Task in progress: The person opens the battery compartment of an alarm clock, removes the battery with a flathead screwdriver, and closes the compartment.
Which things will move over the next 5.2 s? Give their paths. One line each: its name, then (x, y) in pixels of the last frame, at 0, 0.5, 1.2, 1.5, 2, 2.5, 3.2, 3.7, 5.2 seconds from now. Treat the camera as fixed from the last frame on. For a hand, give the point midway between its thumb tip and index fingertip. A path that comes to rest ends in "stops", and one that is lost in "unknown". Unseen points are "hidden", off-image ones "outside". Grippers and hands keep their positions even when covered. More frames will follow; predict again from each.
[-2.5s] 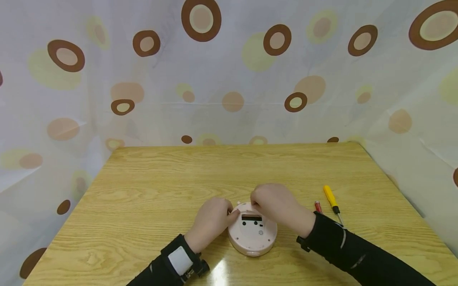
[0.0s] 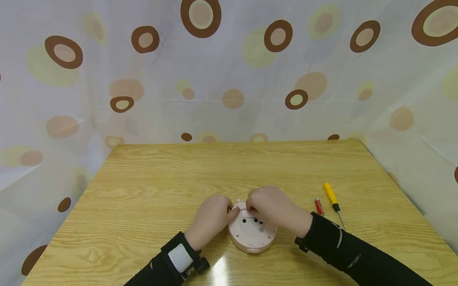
left hand: (240, 211) (240, 211) (240, 211) (239, 211) (239, 211) (240, 211) (240, 211) (239, 214) (246, 223)
right hand: (255, 209) (256, 209) (255, 210) (255, 211) (255, 209) (254, 211) (256, 210) (258, 213) (269, 227)

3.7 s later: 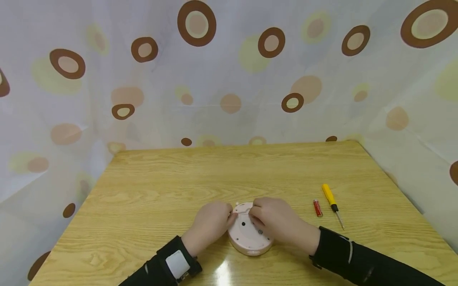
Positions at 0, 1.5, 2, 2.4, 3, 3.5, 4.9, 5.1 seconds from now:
pink round alarm clock: (251, 230) (251, 230) (251, 230) (252, 226) (249, 216) (248, 212) (248, 204) (248, 203)
small pink battery cover: (247, 215) (251, 215) (251, 215) (251, 211) (249, 203) hidden hidden hidden
left hand: (237, 216) (244, 225) (245, 223) (245, 223) (241, 210) (240, 209) (241, 199) (241, 199)
right hand: (256, 215) (267, 228) (268, 228) (268, 225) (266, 209) (265, 204) (264, 204) (264, 200)

